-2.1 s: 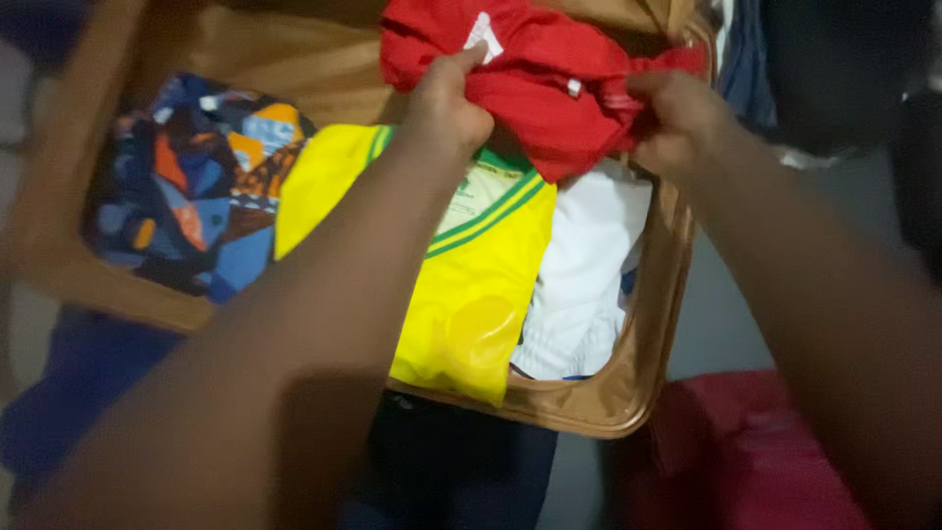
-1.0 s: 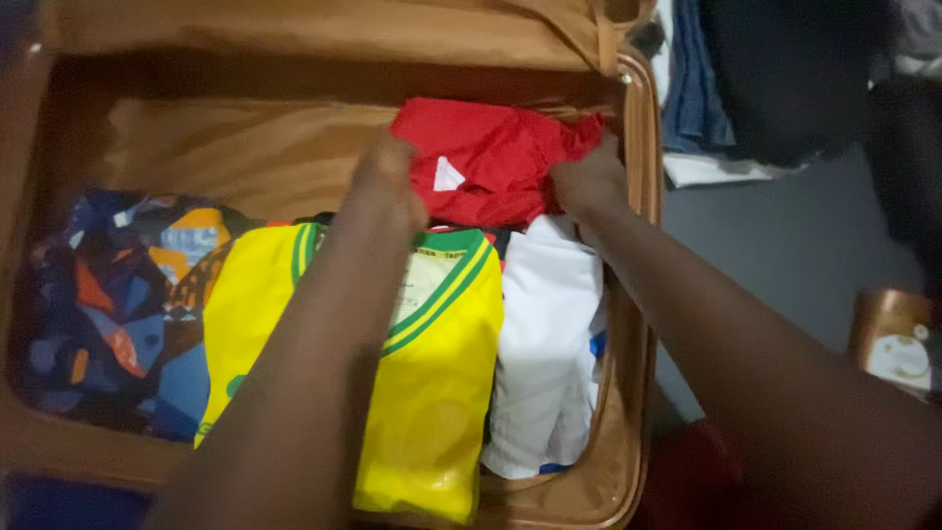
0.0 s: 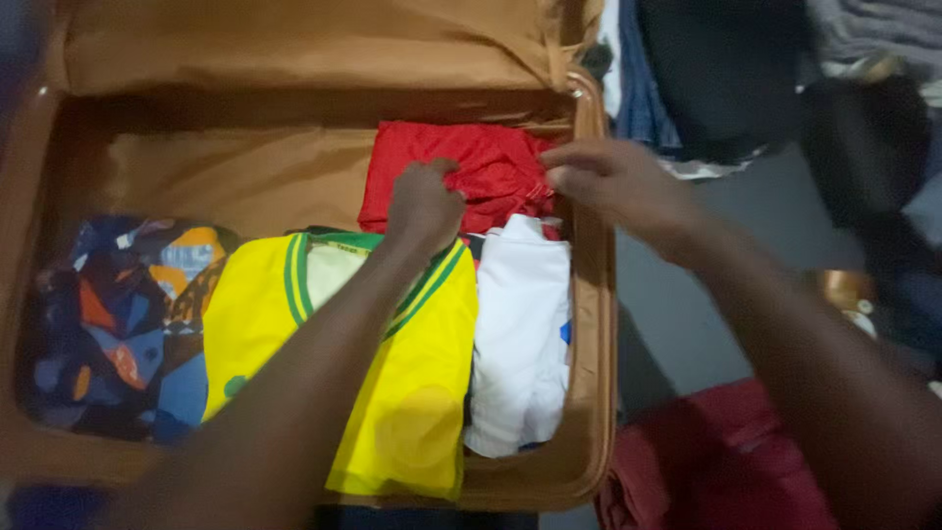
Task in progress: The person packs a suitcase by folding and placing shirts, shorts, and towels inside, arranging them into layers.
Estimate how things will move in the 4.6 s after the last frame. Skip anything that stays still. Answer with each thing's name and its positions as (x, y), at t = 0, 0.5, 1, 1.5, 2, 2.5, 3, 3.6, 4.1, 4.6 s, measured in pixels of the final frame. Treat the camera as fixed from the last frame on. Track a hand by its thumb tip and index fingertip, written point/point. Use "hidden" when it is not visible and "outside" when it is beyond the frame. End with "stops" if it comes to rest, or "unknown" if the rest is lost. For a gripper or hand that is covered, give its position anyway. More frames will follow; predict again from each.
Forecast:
folded pink cloth: (751, 464) (751, 464) outside outside outside outside outside outside outside outside
maroon terry towel: (640, 471) (640, 471) outside outside outside outside outside outside outside outside
bundle of white and black socks: hidden outside outside outside outside outside hidden hidden outside (832, 367)
left hand: (454, 195)/(454, 166) (861, 506)/(811, 417) outside/(756, 479) outside outside outside outside outside outside outside
right hand: (554, 176)/(550, 161) outside outside outside outside outside outside outside outside unknown

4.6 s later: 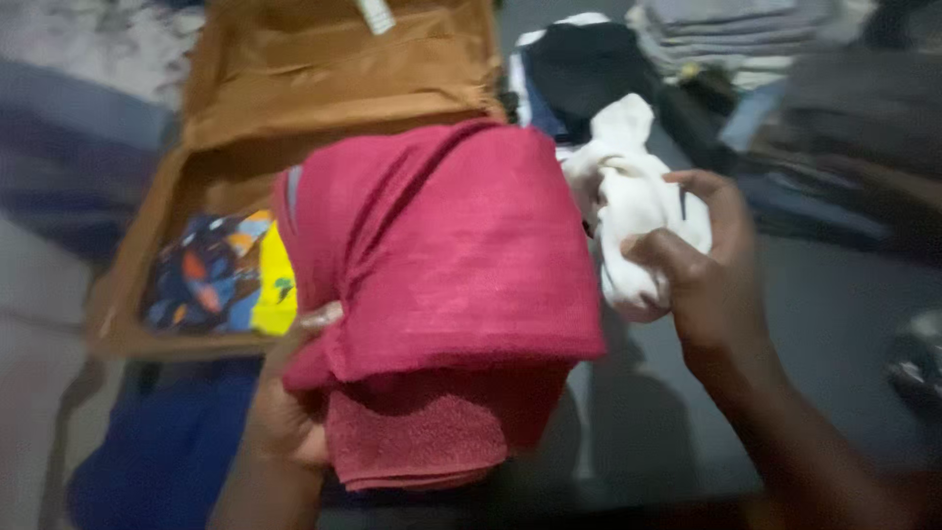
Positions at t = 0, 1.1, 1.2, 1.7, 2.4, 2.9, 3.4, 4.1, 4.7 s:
folded pink cloth: (445, 247) outside outside outside outside outside outside outside outside
maroon terry towel: (434, 424) outside outside outside outside outside outside outside (79, 31)
bundle of white and black socks: (636, 213) (3, 246) outside outside outside outside outside (261, 176) (234, 272)
left hand: (330, 316)/(365, 281) outside outside outside outside outside outside outside outside
right hand: (636, 249)/(669, 183) outside outside outside outside outside outside (222, 211)/(249, 204) (217, 262)/(237, 278)

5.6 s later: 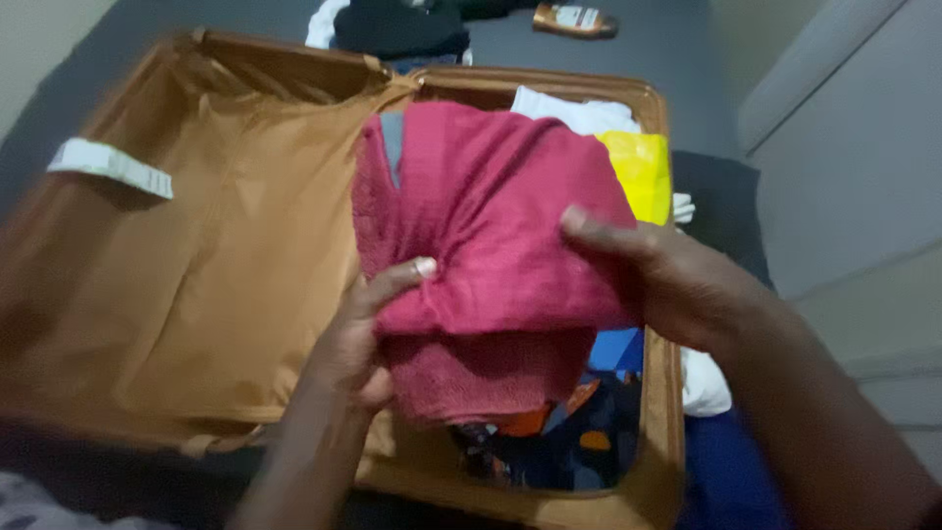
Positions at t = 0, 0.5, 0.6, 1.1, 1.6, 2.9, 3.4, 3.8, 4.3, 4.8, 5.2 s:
folded pink cloth: (508, 221) (532, 240) (534, 243) (702, 161) (614, 375) (603, 349) stops
maroon terry towel: (486, 372) (474, 394) (474, 398) (422, 291) (307, 220) (439, 315) (419, 318) (426, 310) (418, 319) (408, 299) (404, 310)
left hand: (423, 269)/(429, 234) (438, 285)/(448, 246) (439, 286)/(452, 253) (360, 275)/(385, 260) (271, 213)/(268, 194) (397, 286)/(394, 275) (383, 261)/(394, 264) (376, 283)/(366, 266) (384, 293)/(379, 254) (416, 327)/(394, 292) (405, 336)/(379, 295)
right hand: (572, 213)/(543, 211) (647, 162)/(578, 188) (615, 196)/(589, 203) (769, 153)/(758, 136) (649, 330)/(665, 330) (481, 243)/(444, 244) (411, 264)/(385, 275) (434, 274)/(438, 292) (434, 276)/(459, 294) (407, 287)/(398, 296) (412, 307)/(453, 273)

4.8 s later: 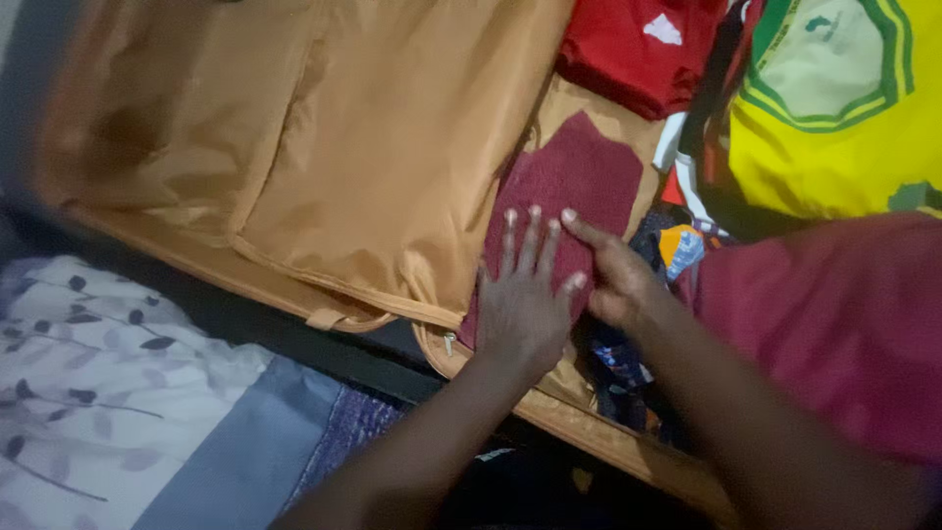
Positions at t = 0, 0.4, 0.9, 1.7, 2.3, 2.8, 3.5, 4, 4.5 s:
folded pink cloth: (824, 324) (824, 324) (824, 324) (824, 324) (824, 324) (881, 400) outside (820, 289) outside
maroon terry towel: (562, 228) (545, 241) (549, 267) (545, 267) (486, 305) stops
left hand: (577, 279)/(551, 221) (555, 284)/(527, 221) (550, 319)/(510, 255) (536, 317)/(492, 242) (612, 275)/(599, 218) (736, 310)/(683, 232) outside (888, 322)/(869, 220) outside
right hand: (569, 214)/(546, 219) (564, 240)/(632, 199) (548, 247)/(566, 191) (544, 273)/(554, 205) outside outside outside outside outside

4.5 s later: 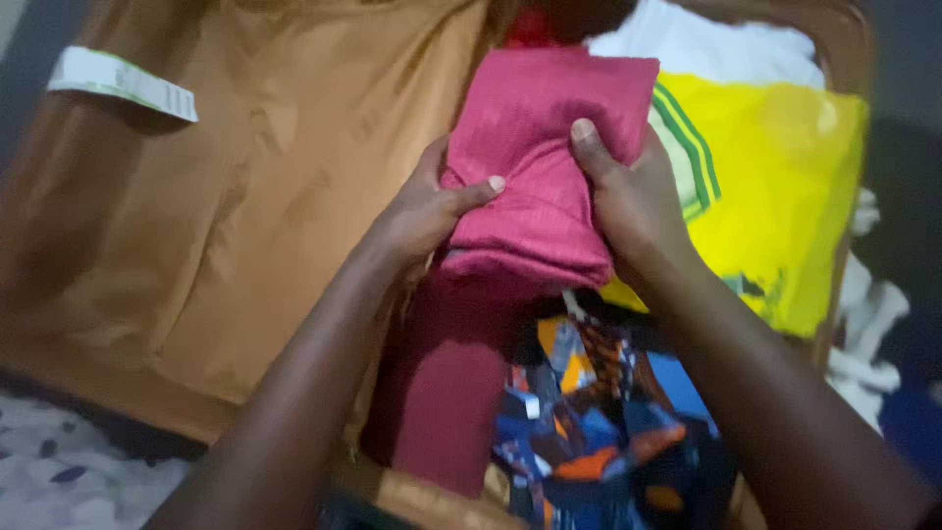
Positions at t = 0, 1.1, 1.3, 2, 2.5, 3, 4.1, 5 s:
folded pink cloth: (542, 169) (513, 92) (519, 97) (526, 98) stops
bundle of white and black socks: (865, 331) (865, 331) (865, 331) (865, 331) (865, 331) (865, 331) outside (588, 488)
left hand: (507, 181)/(475, 132) (507, 135)/(504, 97) (507, 130)/(503, 102) (512, 128)/(511, 94) (518, 133)/(499, 94) (499, 272)/(495, 258) (848, 362)/(823, 400) (532, 415)/(562, 417)
right hand: (582, 126)/(580, 109) (508, 80)/(528, 36) (506, 103)/(530, 70) (514, 125)/(525, 94) (556, 144)/(547, 138) (725, 341)/(712, 328) outside (649, 510)/(570, 395)

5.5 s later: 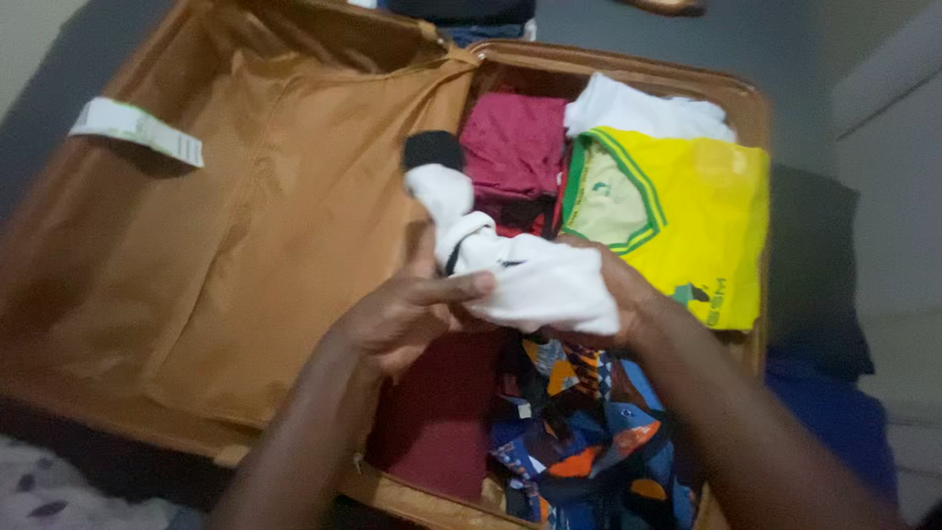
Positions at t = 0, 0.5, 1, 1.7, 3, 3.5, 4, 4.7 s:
bundle of white and black socks: (515, 265) (502, 230) (495, 234) (490, 227) stops
left hand: (481, 279)/(471, 218) (480, 213)/(474, 220) (473, 217)/(447, 232) (465, 254)/(473, 201) (482, 300)/(470, 257) (481, 341)/(466, 295) (478, 359)/(467, 302) (484, 427)/(478, 361)
right hand: (543, 238)/(498, 251) (538, 214)/(504, 222) (486, 242)/(481, 218) (501, 267)/(478, 223) (492, 286)/(486, 252) (487, 312)/(494, 277) (498, 364)/(499, 328) (617, 396)/(662, 362)

